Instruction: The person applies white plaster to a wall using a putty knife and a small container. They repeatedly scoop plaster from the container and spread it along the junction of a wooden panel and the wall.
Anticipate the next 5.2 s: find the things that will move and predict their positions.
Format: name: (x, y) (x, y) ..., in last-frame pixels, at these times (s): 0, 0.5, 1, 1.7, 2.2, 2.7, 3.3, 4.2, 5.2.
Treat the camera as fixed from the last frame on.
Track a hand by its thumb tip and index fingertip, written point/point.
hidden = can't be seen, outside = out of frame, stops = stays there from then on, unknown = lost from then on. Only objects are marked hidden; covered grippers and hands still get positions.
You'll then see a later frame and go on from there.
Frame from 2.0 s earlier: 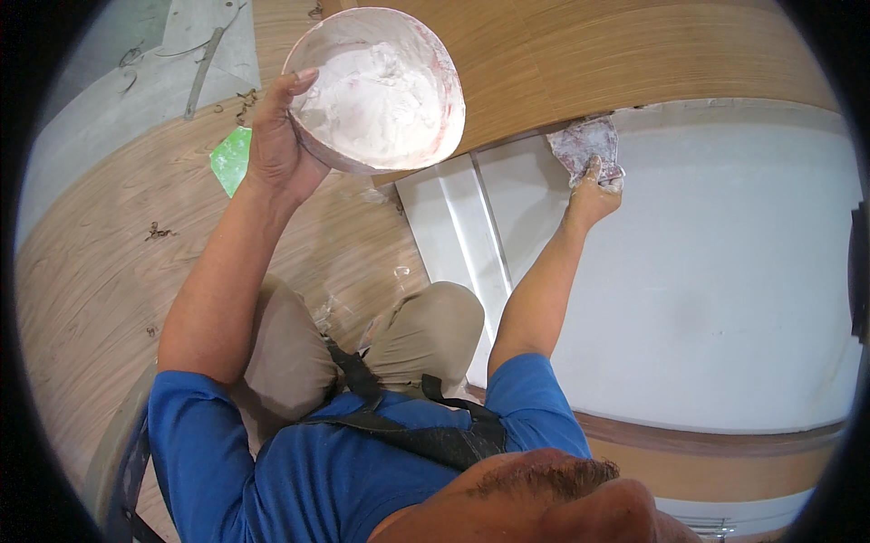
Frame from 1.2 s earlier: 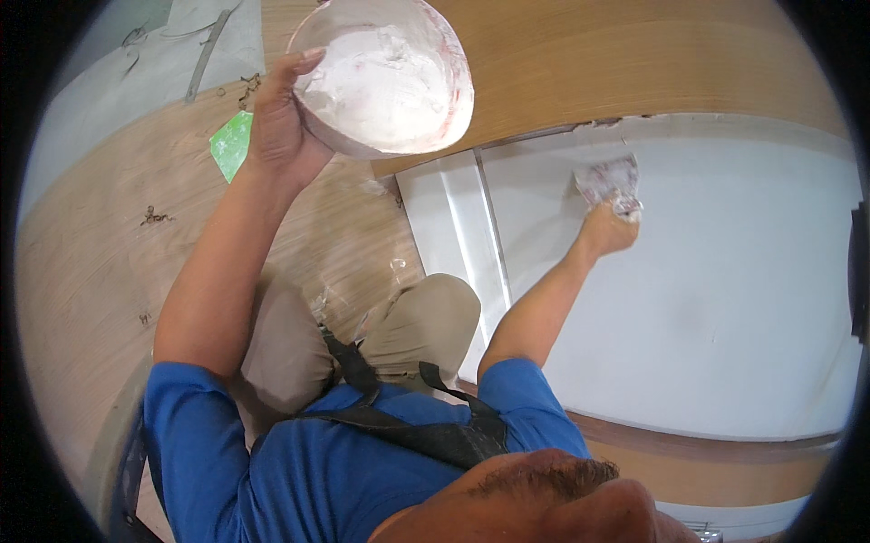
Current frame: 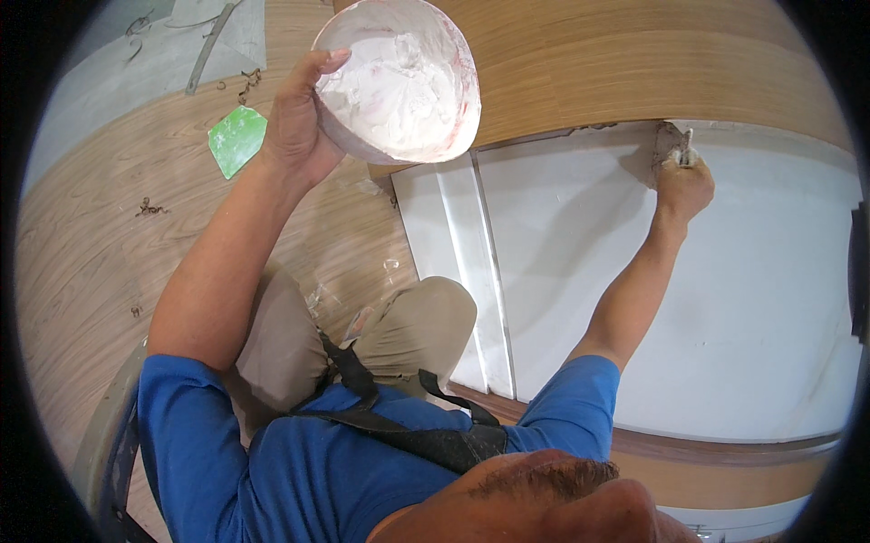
round pink plaster container: (397, 81) (398, 78) (400, 78) (399, 79) (396, 78) (397, 78) (400, 77) (400, 82) (382, 50)
plaster-covered putty knife: (673, 149) (735, 182) (679, 154) (658, 150) (665, 141) (711, 147) (782, 151) (460, 146) (684, 169)
left hand: (342, 49)/(374, 46) (341, 47)/(369, 45) (346, 45)/(375, 45) (342, 49)/(372, 47) (345, 47)/(374, 45) (339, 46)/(370, 45) (337, 47)/(369, 42) (320, 54)/(350, 30) (299, 28)/(331, 8)
right hand: (675, 152)/(680, 159) (739, 181)/(738, 195) (687, 156)/(692, 160) (664, 160)/(668, 159) (668, 150)/(669, 150) (715, 150)/(718, 152) (787, 157)/(789, 162) (480, 141)/(473, 134) (688, 182)/(695, 168)

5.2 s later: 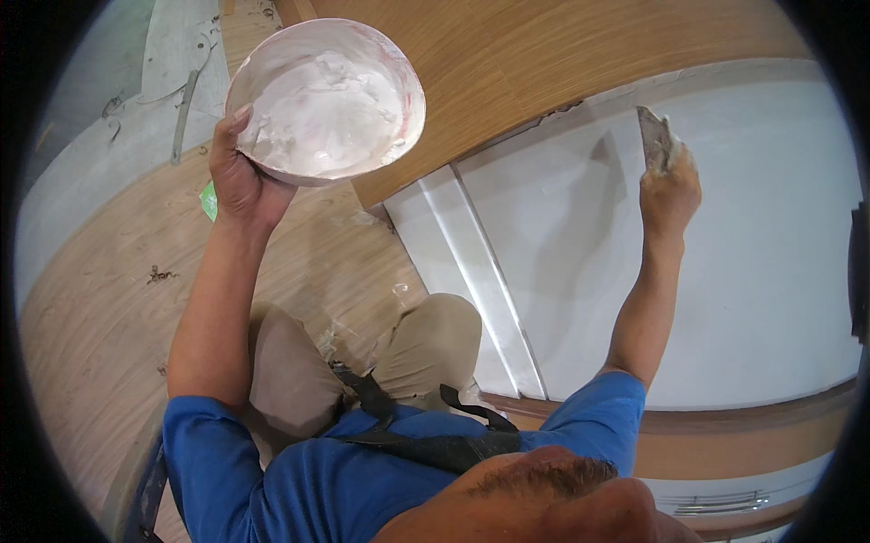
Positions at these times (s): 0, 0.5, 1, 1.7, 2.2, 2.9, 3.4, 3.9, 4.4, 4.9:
plaster-covered putty knife: (657, 140) (672, 102) (608, 132) (627, 127) (712, 123) (697, 113) (629, 115) (644, 116) (602, 120) (611, 119)
right hand: (664, 152)/(667, 136) (682, 116)/(683, 107) (621, 147)/(616, 132) (639, 144)/(638, 132) (714, 126)/(721, 128) (695, 127)/(698, 123) (635, 127)/(634, 114) (649, 125)/(652, 115) (607, 132)/(608, 122) (613, 126)/(615, 119)

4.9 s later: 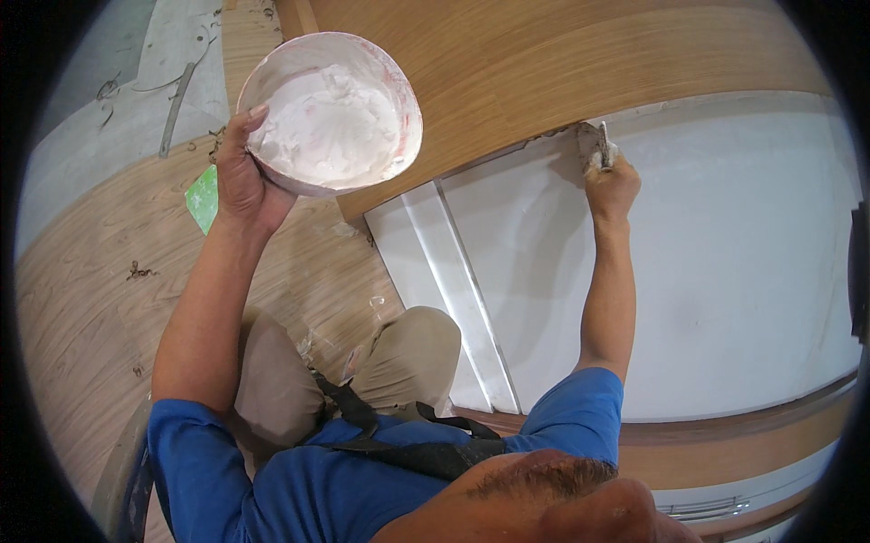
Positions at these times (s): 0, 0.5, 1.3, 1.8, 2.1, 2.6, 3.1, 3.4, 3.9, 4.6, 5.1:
round pink plaster container: (329, 114) (328, 114) (328, 115) (336, 112) (330, 112) (319, 109) (321, 120) (320, 122) (290, 115) (287, 102) (293, 99)
plaster-covered putty knife: (595, 147) (638, 137) (710, 128) (788, 140) (639, 163) (470, 177) (448, 155) (429, 161) (363, 176) (402, 184) (383, 201)
left hand: (261, 105)/(290, 83) (257, 105)/(291, 89) (254, 109)/(286, 90) (259, 106)/(296, 88) (247, 113)/(285, 87) (243, 112)/(277, 80) (258, 117)/(281, 82) (265, 111)/(289, 86) (236, 109)/(263, 83) (225, 104)/(251, 73) (221, 107)/(252, 71)
right hand: (597, 154)/(599, 147) (637, 143)/(641, 139) (717, 129)/(719, 133) (781, 133)/(784, 148) (647, 185)/(697, 197) (521, 225)/(472, 170) (455, 185)/(444, 188) (422, 186)/(428, 170) (369, 220)/(364, 189) (422, 229)/(414, 196) (410, 230)/(398, 202)

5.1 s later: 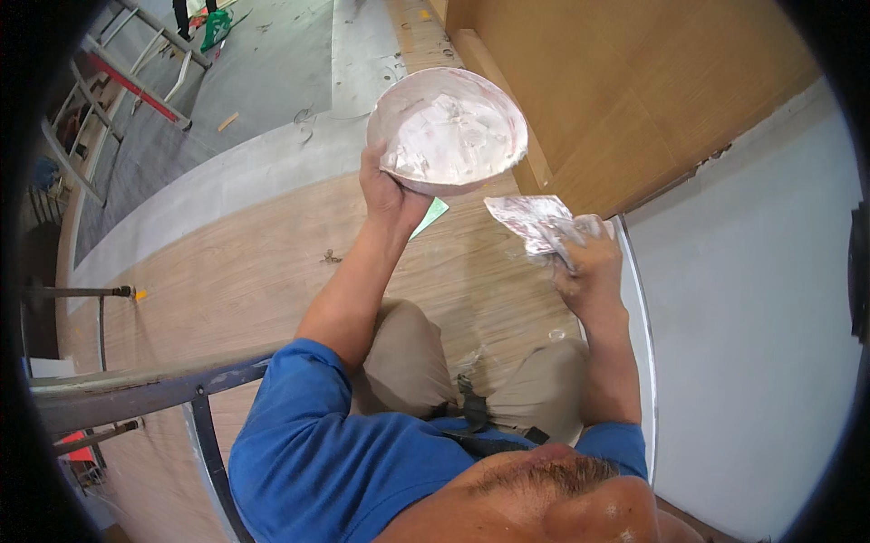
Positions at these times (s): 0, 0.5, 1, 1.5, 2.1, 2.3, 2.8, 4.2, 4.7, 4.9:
round pink plaster container: (446, 132) (457, 138) (469, 156) (439, 130) (505, 165) (516, 171) (518, 177) (532, 225) (524, 208) (521, 207)
plaster-covered putty knife: (536, 223) (580, 188) (515, 193) (545, 215) (573, 228) (576, 225) (573, 193) (566, 207) (675, 263) (675, 252)
left hand: (381, 138)/(411, 111) (401, 138)/(430, 116) (413, 146)/(451, 129) (389, 134)/(414, 114) (462, 165)/(485, 147) (474, 177)/(493, 153) (467, 168)/(495, 152) (499, 158)/(530, 182) (478, 147)/(511, 166) (475, 147)/(508, 167)
right hand: (563, 254)/(548, 224) (593, 206)/(592, 196) (535, 233)/(517, 202) (552, 244)/(543, 215) (581, 212)/(585, 201) (582, 210)/(588, 201) (593, 231)/(580, 207) (563, 242)/(557, 231) (669, 296)/(673, 278) (670, 277)/(675, 262)

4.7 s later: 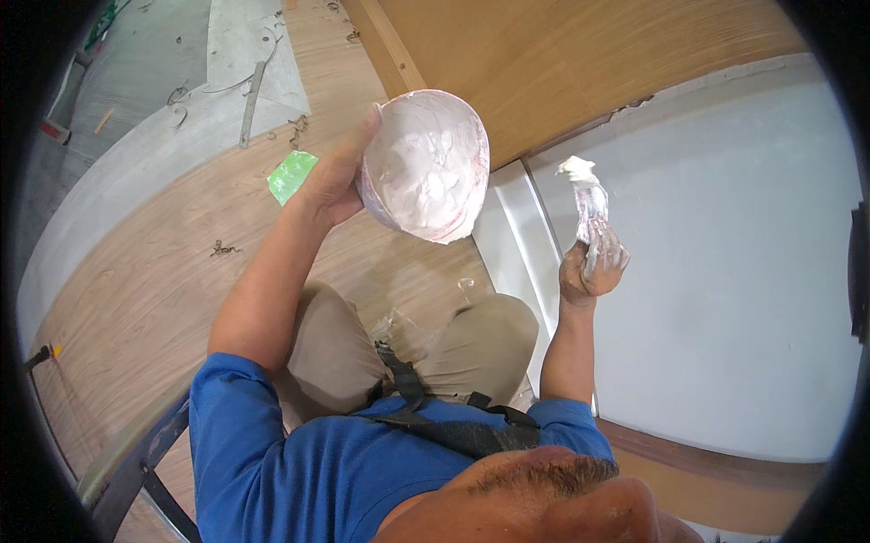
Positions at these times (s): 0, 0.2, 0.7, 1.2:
plaster-covered putty knife: (590, 208) (586, 196) (598, 149) (653, 156)
right hand: (586, 240)/(590, 223) (583, 220)/(587, 206) (608, 160)/(616, 160) (666, 159)/(676, 163)

